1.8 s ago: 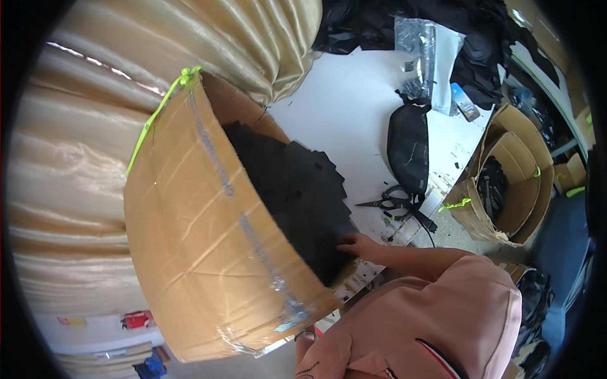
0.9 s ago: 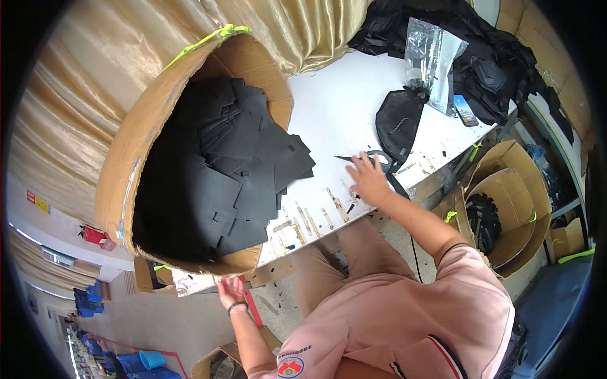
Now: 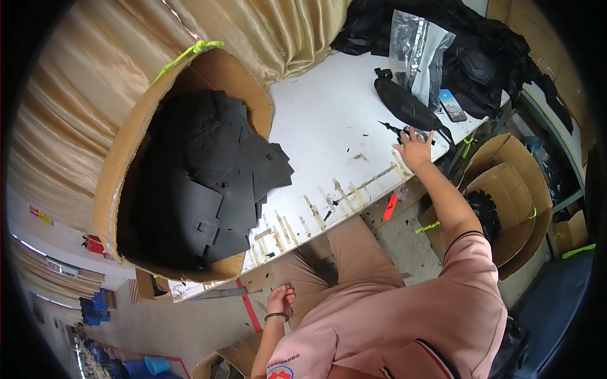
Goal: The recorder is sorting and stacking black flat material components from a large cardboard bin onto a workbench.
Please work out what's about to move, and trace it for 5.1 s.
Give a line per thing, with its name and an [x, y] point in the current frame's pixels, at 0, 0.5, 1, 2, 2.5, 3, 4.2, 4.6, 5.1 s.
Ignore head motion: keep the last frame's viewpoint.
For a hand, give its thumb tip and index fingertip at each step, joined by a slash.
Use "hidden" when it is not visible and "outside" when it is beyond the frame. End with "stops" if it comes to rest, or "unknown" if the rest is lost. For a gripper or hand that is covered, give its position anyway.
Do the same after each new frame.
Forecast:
stack of black flat panels: hidden hidden [207, 213] [196, 213] [197, 214] [207, 219] [253, 224] [250, 217] [254, 212]
left hand: [282, 288]/[285, 289] [279, 282]/[280, 282] [286, 269]/[287, 268] [201, 245]/[201, 243] [200, 243]/[205, 243] [205, 246]/[208, 242] [250, 248]/[249, 245] [250, 241]/[253, 238] [252, 243]/[253, 237]
right hand: [399, 145]/[404, 134] [415, 148]/[410, 140] [384, 140]/[381, 130] [186, 185]/[188, 159] [168, 189]/[185, 168] [183, 189]/[191, 176] [251, 191]/[264, 169] [242, 201]/[241, 171] [258, 192]/[252, 171]

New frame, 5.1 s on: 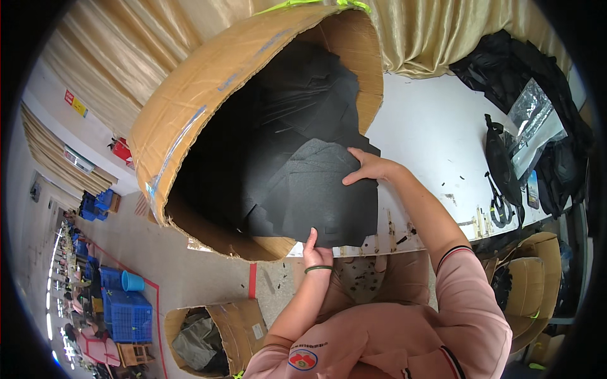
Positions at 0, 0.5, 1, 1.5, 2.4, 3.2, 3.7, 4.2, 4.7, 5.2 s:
stack of black flat panels: [327, 197] [336, 199] [377, 199] [383, 207] [385, 189] [387, 222] [396, 239] [398, 244] [402, 249] [414, 195]
single black flat panel: hidden hidden hidden hidden hidden [372, 196] [373, 205] [374, 206] [391, 214] [506, 140]
left hand: [314, 230]/[314, 222] [321, 236]/[317, 227] [344, 237]/[313, 194] [365, 255]/[325, 213] [360, 215]/[344, 185] [359, 233]/[356, 207] [364, 246]/[368, 219] [370, 253]/[372, 226] [373, 254]/[376, 227] [390, 220]/[381, 195]
right hand: [348, 183]/[346, 155] [364, 196]/[362, 160] [421, 215]/[422, 177] [422, 216]/[422, 174] [418, 163]/[409, 157] [399, 206]/[393, 202] [383, 217]/[389, 214] [395, 222]/[392, 220] [400, 240]/[394, 221] [522, 188]/[530, 172]

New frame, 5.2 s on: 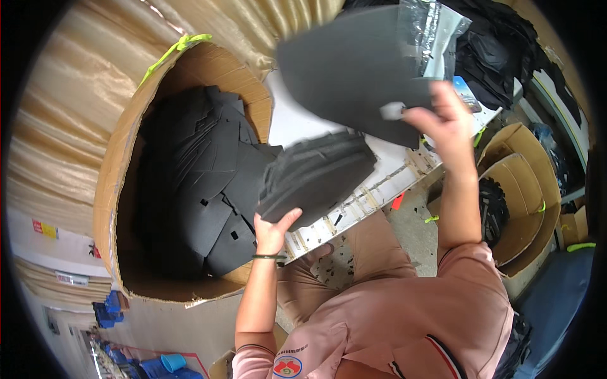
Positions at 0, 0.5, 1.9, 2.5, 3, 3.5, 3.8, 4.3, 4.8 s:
stack of black flat panels: [316, 177] [307, 160] [320, 165] [324, 175] [335, 163] [335, 165] [332, 167] [311, 156] [340, 179]
single black flat panel: [356, 76] [335, 177] [321, 189] [326, 179] [335, 166] [335, 169] [333, 169] [314, 169] [346, 194]
left hand: [302, 213]/[286, 195] [291, 197]/[279, 181] [298, 212]/[271, 189] [296, 188]/[276, 170] [306, 154]/[301, 136] [327, 217]/[341, 221] [321, 190]/[335, 190] [302, 217]/[282, 205] [328, 215]/[282, 174]
right hand: [408, 111]/[410, 87] [359, 194]/[361, 188] [359, 183]/[376, 143] [361, 181]/[372, 154] [344, 134]/[348, 93] [329, 144]/[328, 108] [331, 150]/[325, 121] [349, 158]/[322, 123] [380, 180]/[354, 138]

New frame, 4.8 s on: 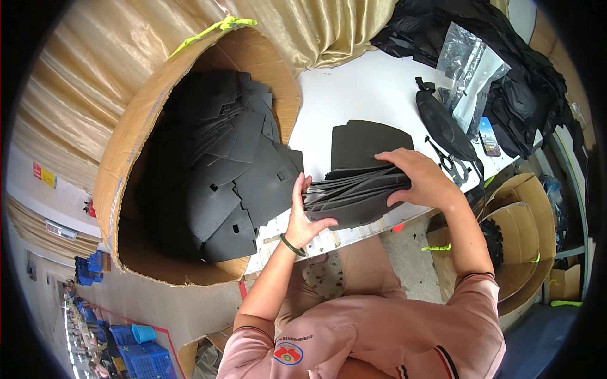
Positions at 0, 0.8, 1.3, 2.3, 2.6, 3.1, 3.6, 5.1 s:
stack of black flat panels: [358, 194] [373, 183] [368, 176] [368, 186] [357, 193] [374, 142] [373, 136] [374, 132]
single black flat panel: [360, 210] [371, 202] [366, 194] hidden hidden hidden hidden hidden
stack of black flat panels: hidden hidden hidden hidden hidden hidden [217, 127] [213, 95]
left hand: [338, 226]/[302, 176] [349, 209]/[327, 168] [351, 206]/[328, 171] [341, 207]/[328, 180] [350, 212]/[344, 193] [346, 147]/[339, 138] [356, 146]/[348, 144] [190, 101]/[200, 99]
right hand: [397, 204]/[382, 158] [416, 163]/[411, 153] [397, 159]/[388, 128] [372, 178]/[373, 136] [386, 214]/[381, 166] [393, 128]/[392, 100] [404, 136]/[415, 129] [326, 179]/[324, 177]

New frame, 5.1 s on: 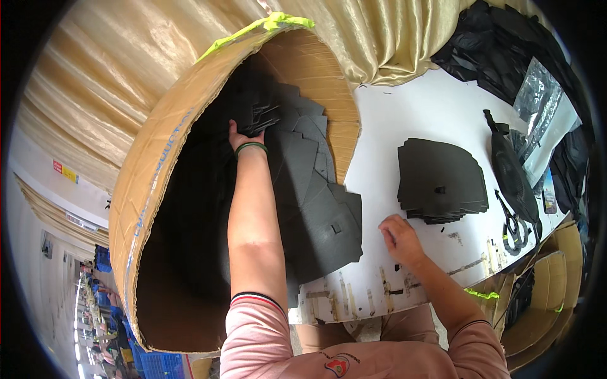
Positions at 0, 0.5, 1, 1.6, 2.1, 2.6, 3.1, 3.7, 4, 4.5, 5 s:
stack of black flat panels: [254, 112] [252, 96] [249, 101] [338, 195] [360, 267] [357, 277] [366, 272] [367, 271] [366, 268] [359, 263] [363, 252]
left hand: [224, 118]/[237, 113] [225, 102]/[238, 104] [231, 124]/[240, 119] [308, 249]/[320, 234] [332, 305]/[330, 280] [328, 304]/[325, 276] [343, 311]/[324, 280] [348, 299]/[330, 273] [357, 292]/[325, 265] [359, 292]/[329, 221] [382, 287]/[348, 202]
right hand: [387, 231]/[385, 229] [388, 232]/[387, 229] [387, 231]/[387, 229] [450, 216]/[450, 190] [407, 269]/[427, 237] [391, 291]/[415, 256] [430, 268]/[445, 238] [416, 258]/[410, 246] [413, 251]/[419, 232] [410, 244]/[417, 232] [404, 242]/[408, 231]

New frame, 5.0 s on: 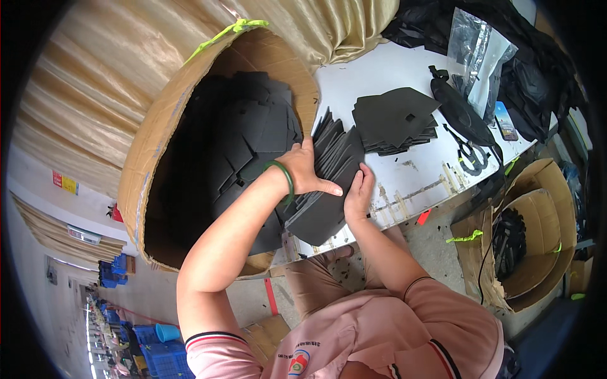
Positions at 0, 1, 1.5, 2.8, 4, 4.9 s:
stack of black flat panels: [322, 180] [322, 184] [320, 194] [324, 206] [321, 223] [312, 203]
single black flat panel: hidden hidden hidden [339, 272] [339, 272] [330, 243]
left hand: [336, 196]/[300, 138] [304, 212]/[291, 142] [299, 221]/[282, 152] [305, 235]/[305, 181] [308, 246]/[303, 186] [310, 240]/[295, 185]
right hand: [360, 173]/[364, 167] [361, 140]/[362, 129] [343, 161]/[340, 152] [318, 165]/[314, 160] [358, 214]/[344, 179] [351, 234]/[359, 228]

